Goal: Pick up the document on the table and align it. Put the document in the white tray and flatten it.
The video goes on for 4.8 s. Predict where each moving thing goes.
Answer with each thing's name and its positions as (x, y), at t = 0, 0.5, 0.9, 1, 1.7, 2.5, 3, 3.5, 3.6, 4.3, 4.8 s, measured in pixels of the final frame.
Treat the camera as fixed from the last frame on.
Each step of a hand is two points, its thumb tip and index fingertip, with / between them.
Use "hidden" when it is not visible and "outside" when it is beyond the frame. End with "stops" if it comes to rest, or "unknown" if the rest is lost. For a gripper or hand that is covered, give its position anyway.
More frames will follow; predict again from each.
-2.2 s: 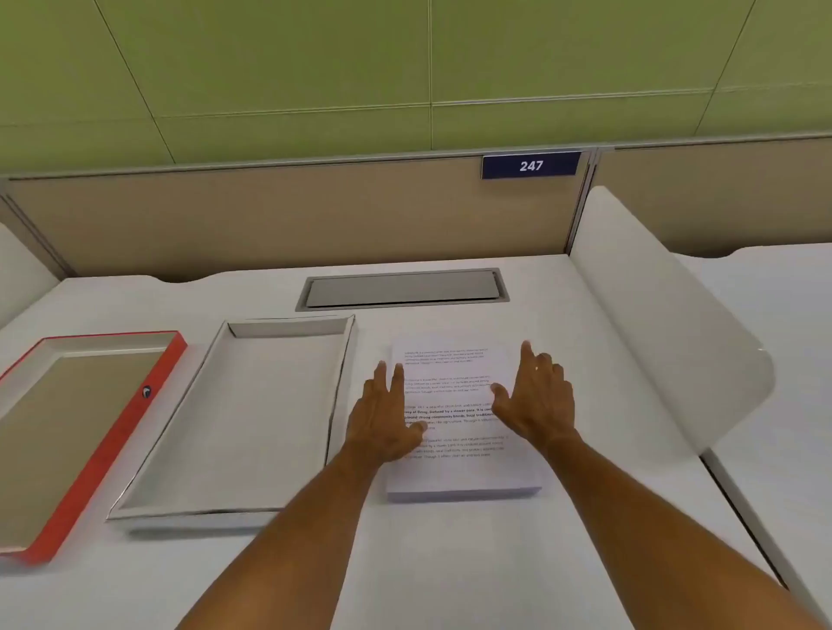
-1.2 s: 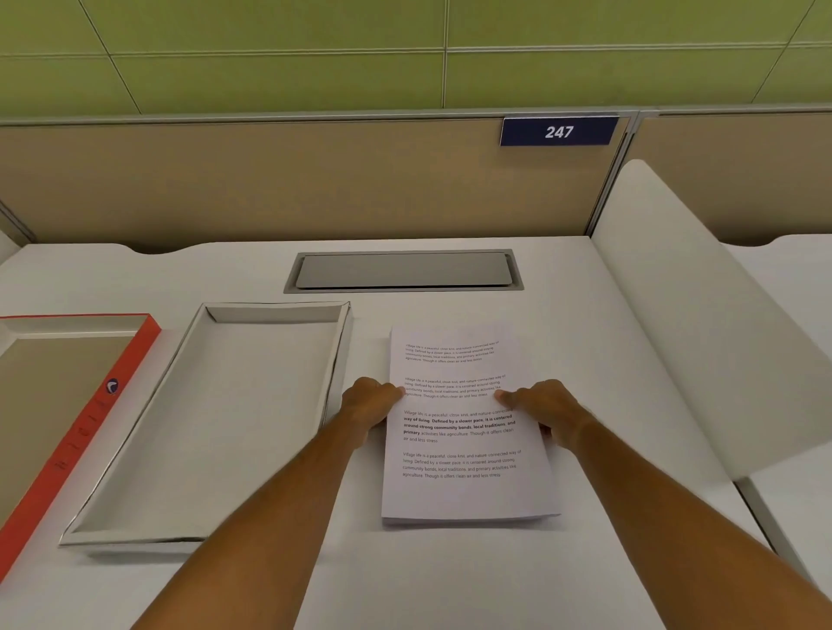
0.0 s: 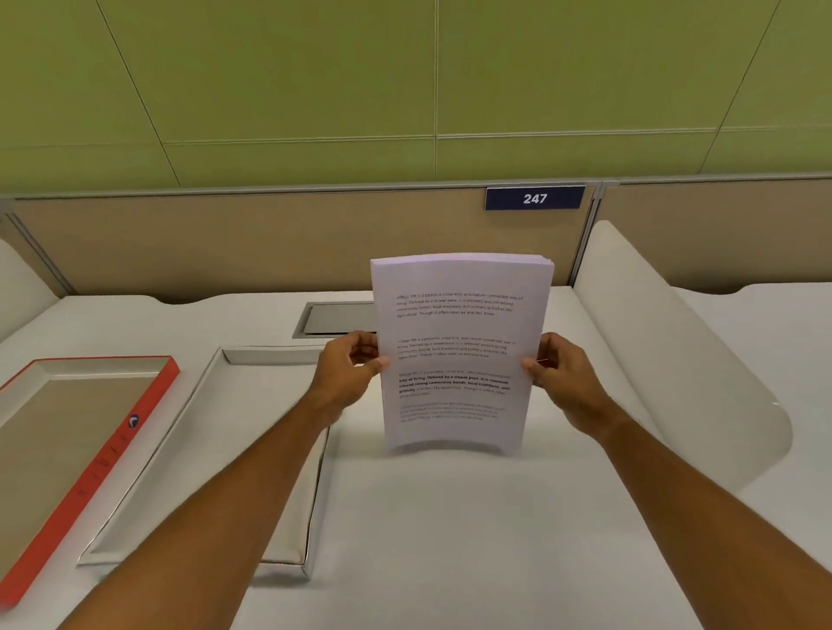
stack of printed paper: (459, 355) (458, 369) (458, 369) (457, 371) (450, 376) (415, 363) (283, 382) (233, 418) (240, 427) (252, 439) (252, 443)
left hand: (387, 360)/(381, 352) (378, 343)/(377, 325) (385, 344)/(381, 330) (386, 343)/(378, 332) (381, 357)/(374, 343) (332, 336)/(330, 328) (210, 343)/(207, 344) (188, 385)/(183, 384) (197, 393)/(191, 391) (215, 405)/(204, 399) (207, 348)/(217, 383)
right hand: (523, 359)/(521, 354) (527, 346)/(520, 334) (528, 347)/(520, 330) (527, 347)/(521, 333) (515, 366)/(513, 346) (486, 339)/(483, 333) (354, 337)/(363, 339) (294, 387)/(301, 385) (296, 394)/(306, 393) (304, 403)/(307, 398) (299, 378)/(321, 390)

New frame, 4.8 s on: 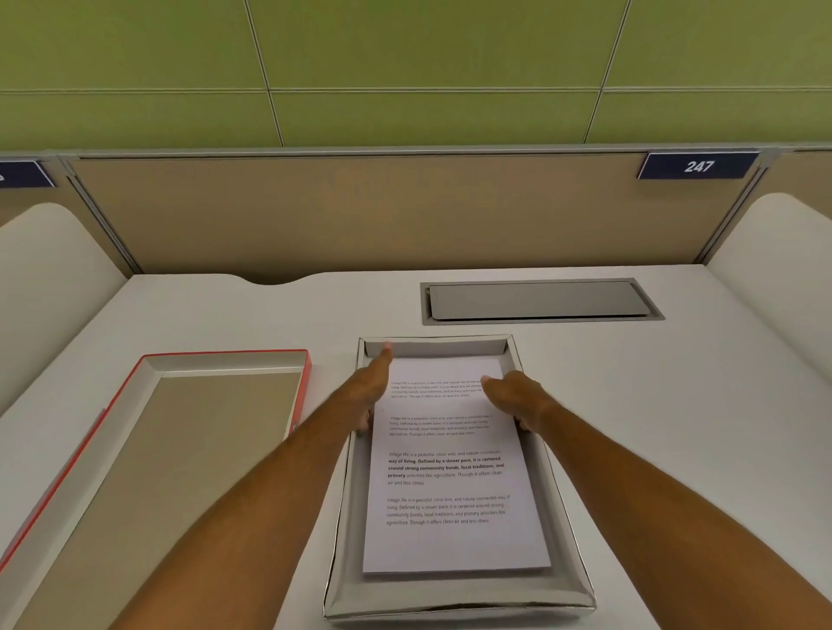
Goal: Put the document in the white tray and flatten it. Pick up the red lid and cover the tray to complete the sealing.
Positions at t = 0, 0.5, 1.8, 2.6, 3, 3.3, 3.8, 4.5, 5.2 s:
red box lid: (175, 474) (175, 474) (175, 474) (175, 474) (175, 474) (175, 474) (175, 474) (175, 474) (204, 410)
left hand: (388, 346)/(382, 383) (398, 354)/(388, 394) (432, 492)/(394, 451) (363, 384)/(376, 445) (419, 425)/(385, 413) (432, 466)/(379, 392) (361, 505)/(296, 425) (269, 505)/(267, 494) outside
right hand: (485, 378)/(498, 389) (494, 360)/(498, 385) (475, 507)/(494, 432) (523, 377)/(509, 411) (464, 421)/(488, 396) (452, 473)/(473, 381) (362, 512)/(395, 397) (296, 514)/(362, 415) (293, 444)/(307, 439)

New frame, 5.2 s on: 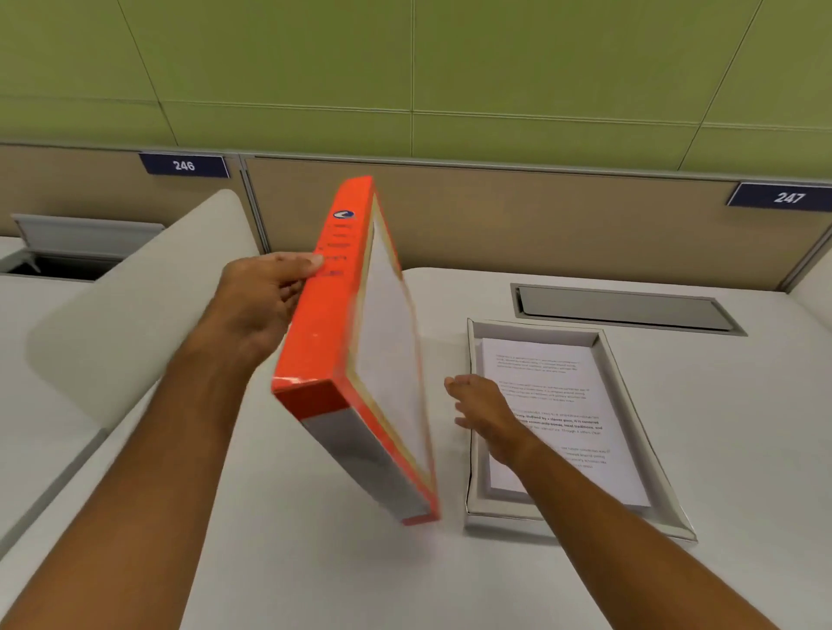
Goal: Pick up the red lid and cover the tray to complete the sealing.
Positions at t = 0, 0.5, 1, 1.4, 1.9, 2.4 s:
red box lid: (367, 351) (394, 336) (535, 386) (558, 408) (553, 414) (549, 420)
left hand: (320, 259)/(326, 261) (321, 305)/(328, 299) (453, 370)/(443, 369) (483, 394)/(469, 394) (479, 393)/(469, 400) (471, 399)/(464, 400)
right hand: (448, 378)/(448, 382) (496, 373)/(483, 377) (638, 393)/(627, 396) (662, 411)/(649, 417) (650, 414)/(642, 422) (639, 414)/(644, 417)

